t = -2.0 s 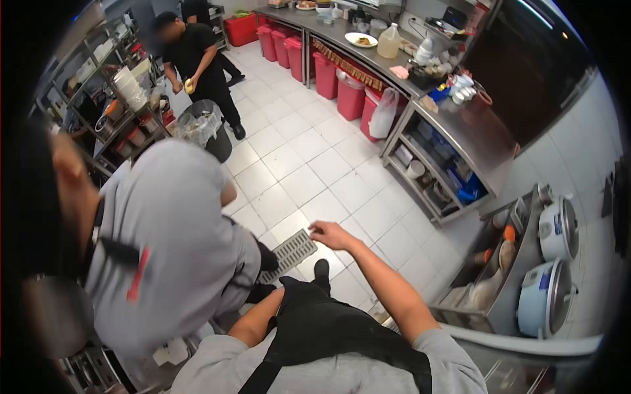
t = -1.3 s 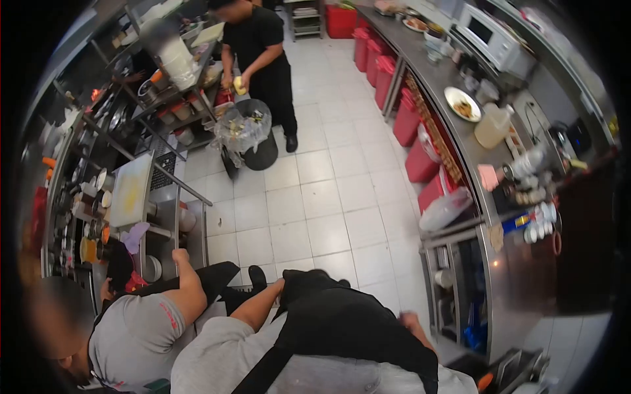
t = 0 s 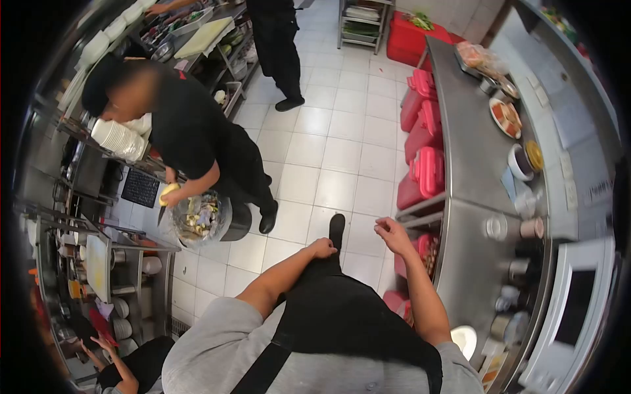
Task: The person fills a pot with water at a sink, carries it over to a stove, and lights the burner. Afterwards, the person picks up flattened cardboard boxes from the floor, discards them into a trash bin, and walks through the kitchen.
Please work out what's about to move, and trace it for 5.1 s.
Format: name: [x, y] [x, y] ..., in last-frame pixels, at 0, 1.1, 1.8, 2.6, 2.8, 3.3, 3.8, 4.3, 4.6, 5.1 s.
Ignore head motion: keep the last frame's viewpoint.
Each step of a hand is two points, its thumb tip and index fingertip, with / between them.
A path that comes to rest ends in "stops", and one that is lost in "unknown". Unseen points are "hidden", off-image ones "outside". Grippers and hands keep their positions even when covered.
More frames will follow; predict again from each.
left hand: [337, 249]/[331, 250] [328, 106]/[322, 110] [370, 28]/[366, 30] [406, 25]/[404, 26] [405, 28]/[403, 28] [433, 40]/[431, 41] [462, 43]/[458, 44] [484, 60]/[482, 61] [512, 79]/[510, 78] [529, 102]/[527, 101]
right hand: [377, 228]/[379, 223] [428, 53]/[434, 50] [423, 47]/[437, 47] [424, 34]/[441, 39] [424, 36]/[441, 42] [429, 35]/[438, 46] [488, 39]/[491, 43] [507, 66]/[509, 72] [510, 70]/[509, 75] [538, 99]/[537, 104]

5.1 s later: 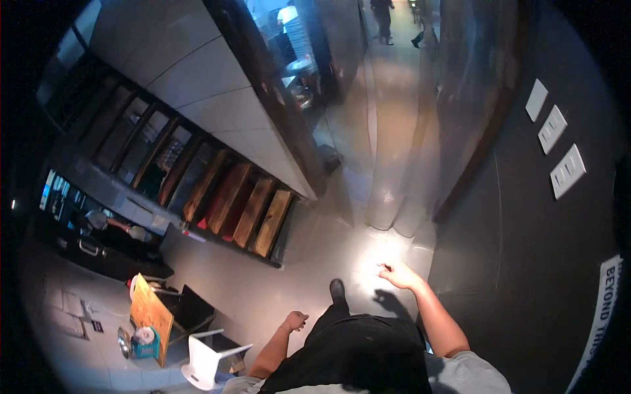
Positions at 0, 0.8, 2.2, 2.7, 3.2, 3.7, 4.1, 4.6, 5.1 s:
clear plastic strip curtain: [404, 128] [376, 82] [300, 63] stops
left hand: [308, 316]/[306, 320] [366, 87]/[365, 73] [330, 54]/[325, 54] [355, 123]/[357, 129] [321, 79]/[320, 83] [320, 93]/[318, 97] [306, 82]/[307, 86] [296, 80]/[295, 84] [296, 71]/[296, 74]
right hand: [379, 274]/[379, 266] [359, 116]/[359, 110] [380, 17]/[376, 15] outside outside outside outside outside outside

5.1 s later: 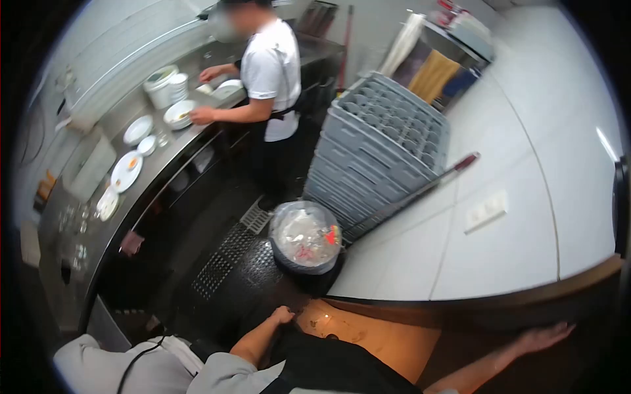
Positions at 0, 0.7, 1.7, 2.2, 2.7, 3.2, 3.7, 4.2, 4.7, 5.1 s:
left hand: [294, 313]/[290, 313] [288, 325]/[281, 324] outside outside outside unknown
right hand: [562, 329]/[572, 324] [555, 323]/[558, 311] [548, 360]/[565, 341] outside outside outside outside outside unknown

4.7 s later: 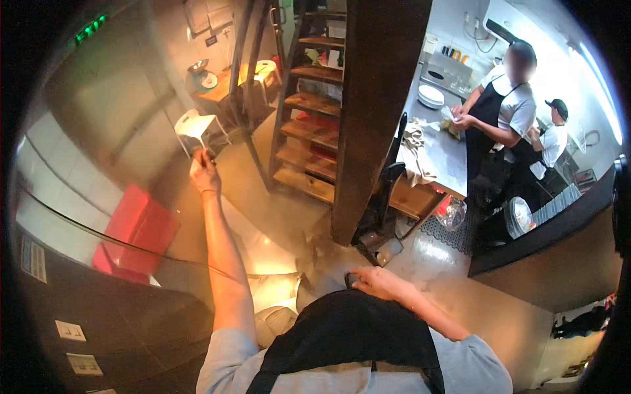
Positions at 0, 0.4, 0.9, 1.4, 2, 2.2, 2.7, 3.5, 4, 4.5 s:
clear plastic strip curtain: [222, 197] [218, 182] [233, 150] [234, 134] [222, 141] [252, 150] [305, 161] [305, 161] hidden hidden
left hand: [206, 150]/[207, 150] [167, 154]/[168, 155] [179, 129]/[180, 130] [185, 106]/[188, 108] [230, 76]/[230, 78] [249, 106]/[249, 98] [188, 80]/[192, 76] [185, 123]/[188, 126] [207, 123]/[207, 124] [236, 94]/[235, 96]
right hand: [357, 285]/[354, 271] [350, 267]/[348, 256] [338, 224]/[330, 214] [299, 179]/[284, 155] [235, 148]/[241, 133] [227, 144]/[231, 134] [261, 100]/[267, 99] [234, 58]/[244, 54] [217, 42]/[221, 37] [249, 62]/[251, 64]

